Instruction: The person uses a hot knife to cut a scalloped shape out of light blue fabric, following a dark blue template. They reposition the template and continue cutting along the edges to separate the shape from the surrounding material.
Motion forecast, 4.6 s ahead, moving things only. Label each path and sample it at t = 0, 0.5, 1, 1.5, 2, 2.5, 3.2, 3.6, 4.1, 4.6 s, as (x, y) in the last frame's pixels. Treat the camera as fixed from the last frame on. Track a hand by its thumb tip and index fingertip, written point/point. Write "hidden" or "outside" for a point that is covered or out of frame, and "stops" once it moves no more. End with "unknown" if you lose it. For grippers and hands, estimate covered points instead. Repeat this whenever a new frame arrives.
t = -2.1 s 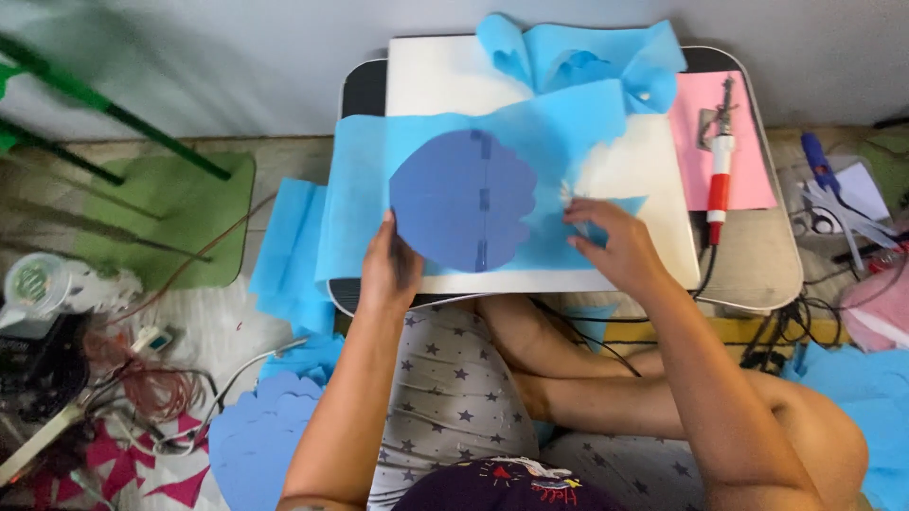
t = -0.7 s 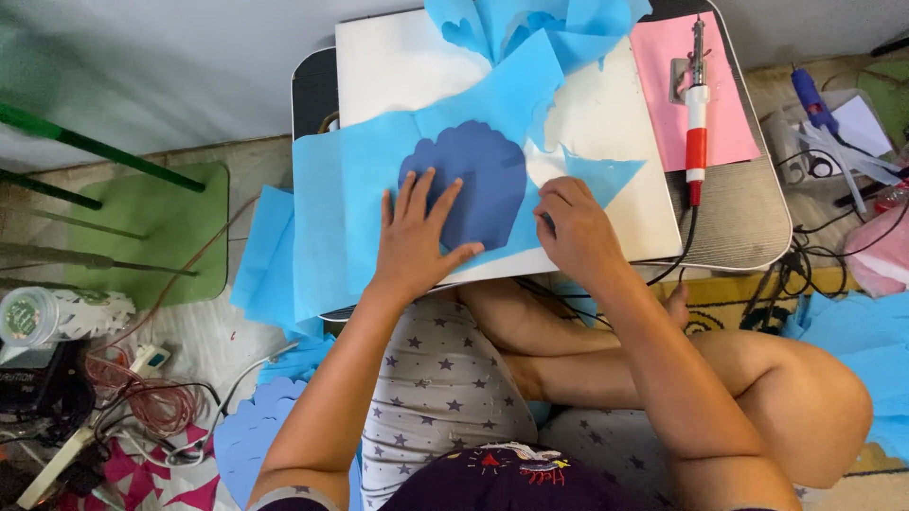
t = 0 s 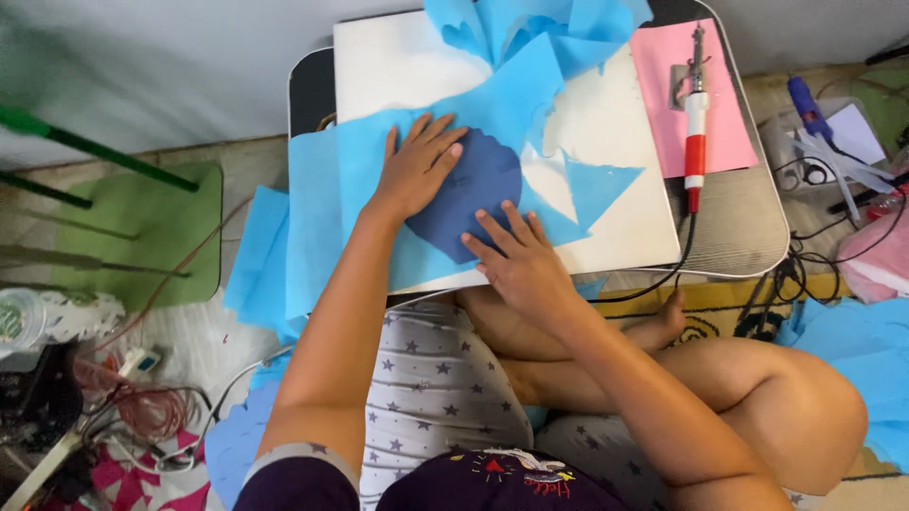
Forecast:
left hand: (461, 147)/(468, 132) (475, 178)/(465, 134) (478, 194)/(466, 145) (470, 222)/(474, 152) (479, 243)/(480, 183) (481, 247)/(476, 182) (480, 235)/(477, 183) (483, 256)/(478, 183) stops
right hand: (477, 264)/(463, 235) (477, 267)/(462, 241) (535, 234)/(523, 219) (540, 234)/(528, 229) stops

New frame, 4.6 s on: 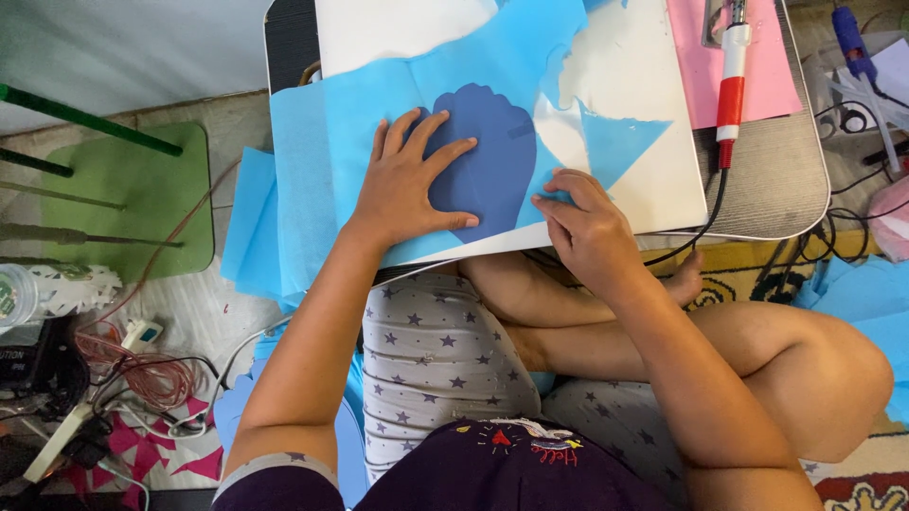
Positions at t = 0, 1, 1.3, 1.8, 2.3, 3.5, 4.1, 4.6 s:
dark blue scalloped template: (472, 160) (472, 160) (472, 160) (472, 160) (472, 160) (460, 159) (445, 158) (445, 158)
red and white hot knife: (734, 60) (734, 60) (734, 60) (734, 60) (734, 60) (734, 60) (734, 60) (724, 39)
left hand: (481, 224)/(473, 142) (480, 221)/(473, 143) (481, 228)/(473, 145) (482, 229)/(473, 143) (478, 226)/(490, 140) (440, 177)/(441, 123) (467, 204)/(486, 157) (467, 211)/(489, 150)
right hand: (547, 208)/(536, 202) (548, 209)/(537, 202) (547, 209)/(536, 203) (548, 208)/(537, 202) (549, 206)/(538, 203) (477, 202)/(471, 166) (714, 62)/(688, 60) (723, 80)/(714, 43)

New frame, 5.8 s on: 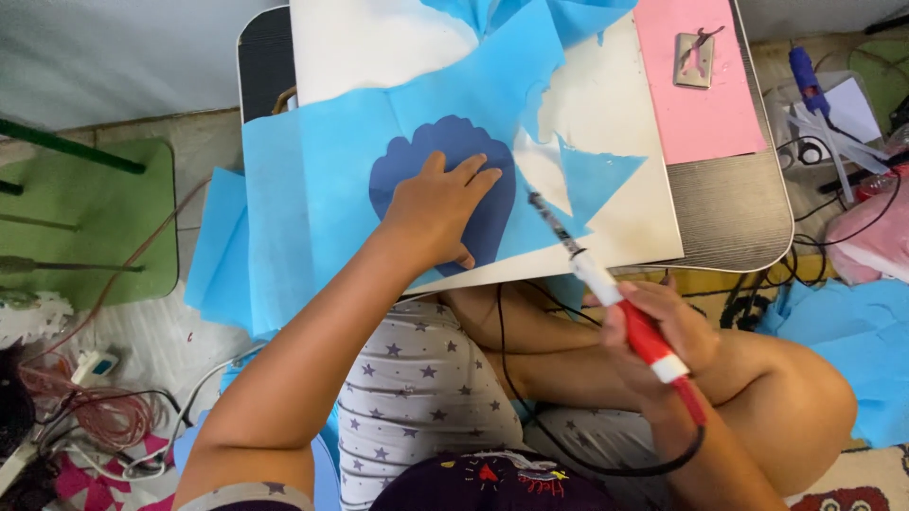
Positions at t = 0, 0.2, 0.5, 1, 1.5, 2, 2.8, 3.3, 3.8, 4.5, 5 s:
red and white hot knife: (602, 285) (591, 263) (614, 219) (621, 189) (604, 201) (607, 209) (581, 238) (571, 264) (567, 279) (564, 291) (590, 296)
right hand: (604, 307)/(614, 294) (595, 281)/(605, 271) (642, 241)/(629, 237) (655, 205)/(638, 208) (632, 223)/(620, 221) (633, 233)/(623, 232) (575, 265)/(585, 262) (563, 288)/(575, 279) (556, 301)/(569, 292) (558, 310)/(568, 306) (574, 318)/(582, 309)

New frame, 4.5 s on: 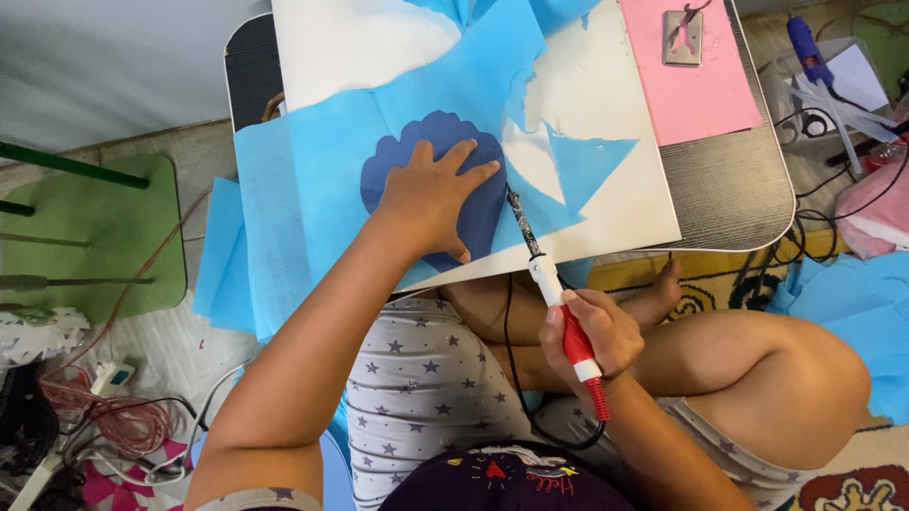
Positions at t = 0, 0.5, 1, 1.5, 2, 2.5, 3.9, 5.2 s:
red and white hot knife: (550, 288) (582, 288) (570, 286) (549, 289) (529, 303) (524, 314) (523, 342) (726, 233)
left hand: (459, 259)/(491, 169) (463, 258)/(492, 167) (463, 253)/(489, 195) (467, 253)/(491, 194) (465, 254)/(489, 196) (464, 254)/(488, 196) (461, 254)/(485, 196) (470, 231)/(491, 185)
right hand: (552, 305)/(563, 300) (572, 312)/(581, 301) (573, 298)/(581, 294) (542, 306)/(560, 297) (520, 318)/(535, 312) (515, 330)/(528, 327) (519, 359)/(530, 356) (743, 260)/(760, 254)

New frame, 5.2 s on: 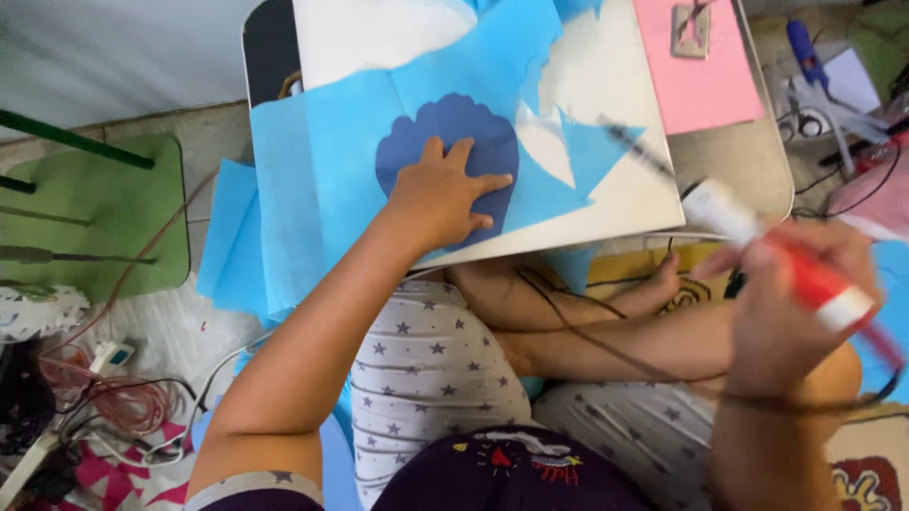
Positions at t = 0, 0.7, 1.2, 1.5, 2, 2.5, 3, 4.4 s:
red and white hot knife: (741, 227) outside outside outside (559, 12) (576, 34) (575, 106) (586, 45)
left hand: (487, 221)/(508, 177) (483, 235)/(477, 155) (487, 248)/(468, 140) stops
right hand: (757, 254)/(774, 248) outside outside outside outside (577, 3)/(589, 19) (574, 85)/(593, 97) (581, 32)/(596, 37)

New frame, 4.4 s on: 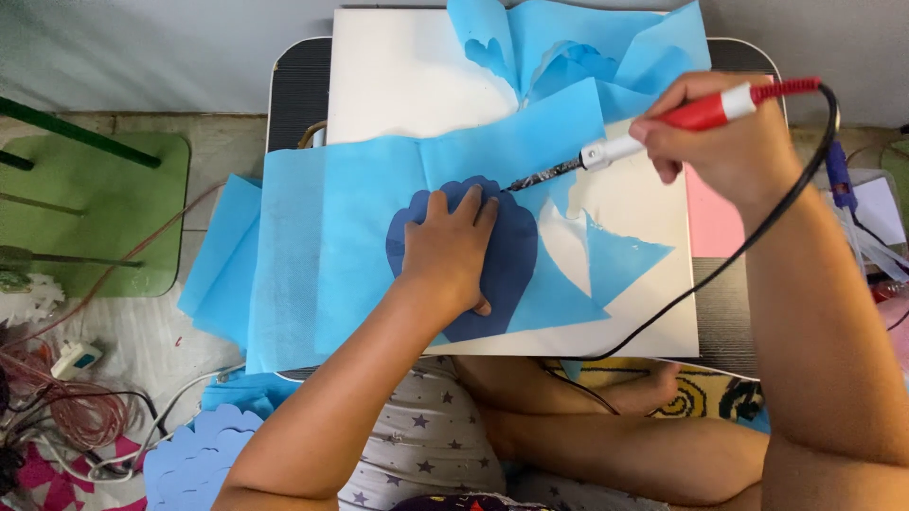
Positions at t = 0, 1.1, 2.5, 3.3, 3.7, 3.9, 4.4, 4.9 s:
red and white hot knife: (631, 143) (644, 160) (627, 259) (655, 207) (664, 208) (670, 211) (667, 239) (665, 177)
right hand: (628, 130)/(643, 138) (647, 150)/(658, 155) (638, 252)/(650, 268) (660, 206)/(669, 202) (669, 208)/(678, 201) (674, 208)/(683, 207) (667, 235)/(681, 237) (694, 150)/(720, 180)

